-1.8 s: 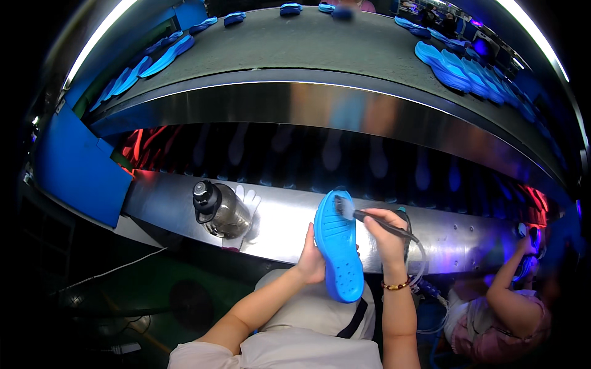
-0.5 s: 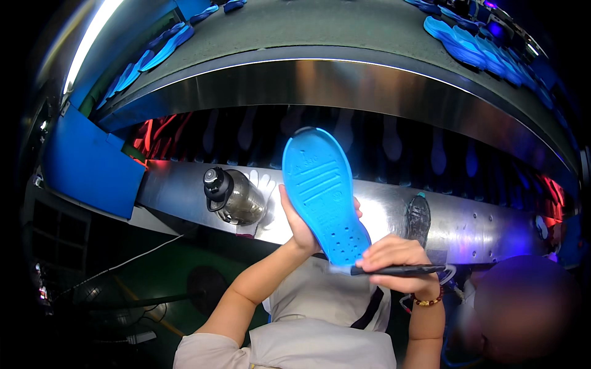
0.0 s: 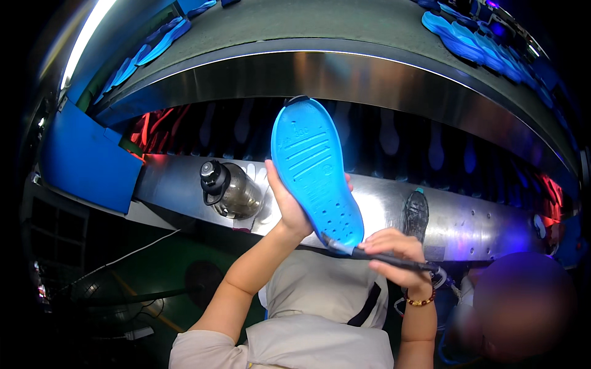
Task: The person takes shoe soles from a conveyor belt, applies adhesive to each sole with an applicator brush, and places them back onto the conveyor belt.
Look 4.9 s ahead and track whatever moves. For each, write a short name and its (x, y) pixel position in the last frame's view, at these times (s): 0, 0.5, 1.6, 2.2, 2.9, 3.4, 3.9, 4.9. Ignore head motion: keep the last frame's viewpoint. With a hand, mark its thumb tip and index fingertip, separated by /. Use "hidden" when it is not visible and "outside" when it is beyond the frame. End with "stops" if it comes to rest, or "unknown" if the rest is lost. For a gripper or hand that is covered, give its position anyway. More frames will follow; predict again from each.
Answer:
black adhesive applicator brush: (377, 256) (379, 252) (417, 254) (375, 242) (383, 277) (381, 264) (394, 277) (418, 253)
blue shoe sole: (316, 175) (371, 172) (357, 222) (343, 219) (333, 192) (363, 172) (375, 163) (370, 223)
left hand: (263, 162)/(335, 158) (328, 192)/(359, 184) (313, 198)/(340, 209) (308, 182)/(358, 189) (282, 160)/(351, 164) (328, 188)/(359, 181) (325, 167)/(370, 167) (351, 206)/(366, 215)
right hand: (372, 263)/(368, 252) (372, 260)/(370, 243) (404, 262)/(401, 250) (371, 249)/(369, 240) (372, 281)/(368, 272) (375, 269)/(375, 255) (377, 281)/(372, 270) (410, 260)/(403, 246)

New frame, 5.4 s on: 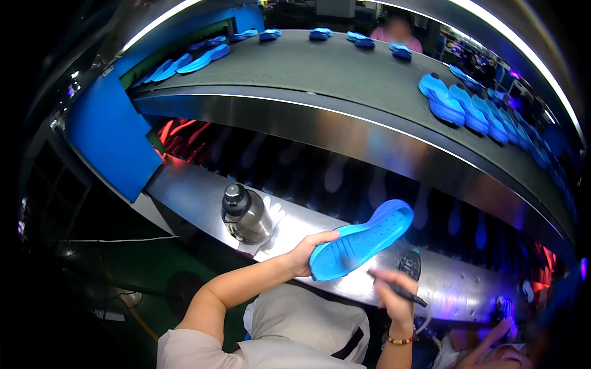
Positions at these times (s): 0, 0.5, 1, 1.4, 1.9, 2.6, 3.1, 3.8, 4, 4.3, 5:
black adhesive applicator brush: (397, 288) (399, 284) (407, 295) (428, 292) (407, 279) (374, 314) (401, 286) (394, 317) (395, 291) (392, 311) (418, 308)
blue shoe sole: (362, 241) (232, 59) stops
blue shoe sole: (441, 100) (441, 100) (439, 98) (400, 125) (356, 264) (351, 257) (367, 267) (355, 228) (369, 223) (405, 242) (378, 280)
left hand: (338, 232)/(356, 238) (205, 77)/(232, 65) (451, 132)/(447, 110) (352, 116)/(340, 98) (343, 247)/(367, 260) (329, 232)/(365, 251) (337, 234)/(376, 248) (306, 207)/(371, 219) (328, 206)/(380, 215) (365, 247)/(386, 245) (365, 264)/(373, 276)
right hand: (375, 287)/(376, 276) (397, 286)/(398, 277) (403, 295)/(403, 287) (425, 292)/(430, 283) (403, 281)/(404, 271) (365, 316)/(365, 307) (393, 289)/(392, 279) (382, 321)/(384, 309) (388, 301)/(389, 289) (384, 318)/(384, 306) (406, 314)/(402, 304)

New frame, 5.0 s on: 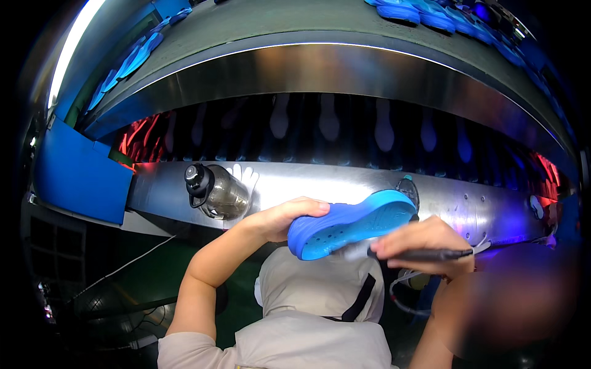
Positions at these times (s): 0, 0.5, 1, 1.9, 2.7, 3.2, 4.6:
black adhesive applicator brush: (404, 254) (404, 256) (357, 259) (381, 241) (372, 254) (374, 268) (397, 186)
blue shoe sole: (351, 224) (331, 217) (320, 202) (321, 171) (345, 151) (361, 216) (354, 192)
left hand: (327, 210)/(347, 220) (284, 194)/(319, 199) (280, 173)/(338, 177) (269, 147)/(338, 146) (303, 167)/(338, 158) (339, 197)/(358, 208) (335, 192)/(346, 194)
right hand: (391, 263)/(383, 252) (391, 264)/(388, 251) (349, 254)/(347, 249) (384, 248)/(382, 233) (365, 260)/(362, 247) (369, 272)/(360, 264) (390, 171)/(386, 184)

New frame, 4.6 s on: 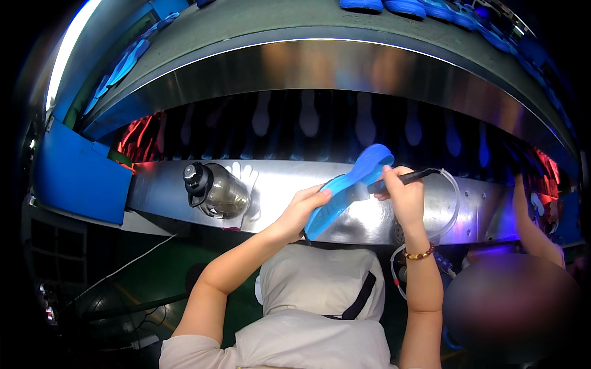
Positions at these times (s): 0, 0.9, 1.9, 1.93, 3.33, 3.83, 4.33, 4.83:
black adhesive applicator brush: (392, 183) (431, 220) (415, 218) (414, 217) (360, 260) (377, 223) (387, 251) (373, 231)
blue shoe sole: (349, 190) (293, 137) (131, 59) stops
blue shoe sole: (361, 5) (361, 5) (345, 2) (341, 4) (314, 202) (335, 212) (303, 184) (347, 164)
left hand: (330, 190)/(342, 192) (214, 146)/(270, 120) (367, 28)/(349, 15) (367, 27)/(348, 15) (283, 187)/(329, 189) (291, 186)/(344, 187) (254, 176)/(328, 168) (296, 185)/(342, 177)
right hand: (385, 168)/(382, 181) (462, 219)/(439, 216) (416, 223)/(411, 215) (417, 224)/(412, 216) (348, 259)/(346, 250) (369, 239)/(365, 227) (370, 261)/(367, 251) (374, 237)/(369, 226)

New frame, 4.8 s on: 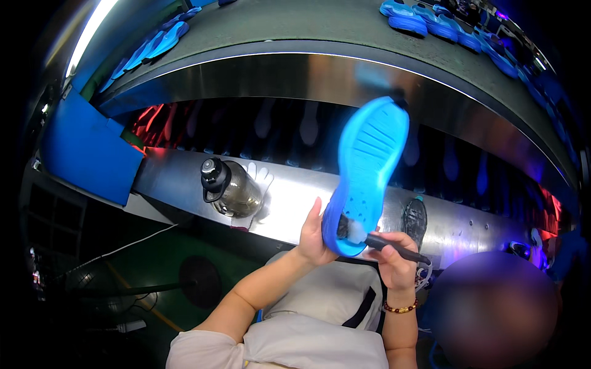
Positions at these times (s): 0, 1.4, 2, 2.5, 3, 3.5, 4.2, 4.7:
black adhesive applicator brush: (382, 244) (405, 271) (379, 269) (371, 285) (370, 277) (376, 287) (396, 285) (404, 233)
blue shoe sole: (366, 175) (345, 217) (332, 213) (325, 193) (353, 180) (366, 172) (361, 251) (372, 220)
left hand: (313, 190)/(358, 188) (300, 179)/(326, 190) (296, 173)/(346, 182) (281, 161)/(344, 166) (321, 190)/(352, 186) (326, 175)/(363, 176) (358, 234)/(365, 239) (348, 206)/(368, 212)
right hand: (382, 250)/(379, 238) (397, 277)/(394, 264) (368, 270)/(367, 262) (364, 286)/(360, 273) (369, 278)/(368, 266) (367, 290)/(364, 278) (394, 287)/(384, 280) (400, 238)/(394, 227)

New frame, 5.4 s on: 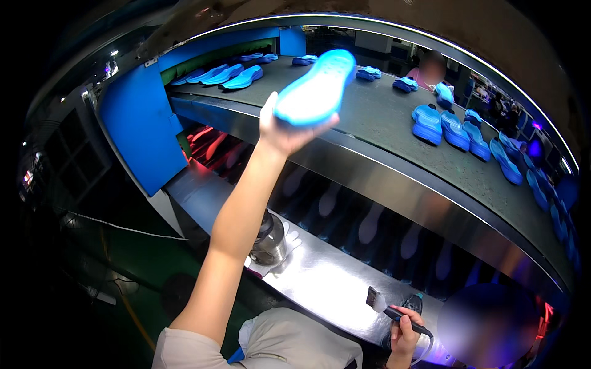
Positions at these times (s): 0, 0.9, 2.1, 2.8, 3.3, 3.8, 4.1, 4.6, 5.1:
black adhesive applicator brush: (397, 315) (413, 325) (371, 332) (383, 328) (383, 333) (383, 337) (389, 348) (394, 351) (381, 324)
blue shoe sole: (427, 125) (390, 149) (341, 296) (352, 278) (355, 263) (394, 301) (371, 322) (359, 309) (349, 300)
left hand: (280, 98)/(315, 92) (381, 126)/(379, 117) (323, 267)/(359, 286) (320, 253)/(372, 273) (320, 237)/(376, 256) (364, 291)/(381, 299) (364, 307)/(369, 316) (345, 287)/(354, 299) (338, 260)/(372, 280)
right hand: (407, 317)/(402, 309) (412, 328)/(416, 320) (362, 336)/(365, 326) (370, 341)/(375, 329) (379, 341)/(382, 332) (368, 349)/(370, 338) (378, 354)/(378, 345) (383, 352)/(385, 341) (374, 328)/(377, 319)

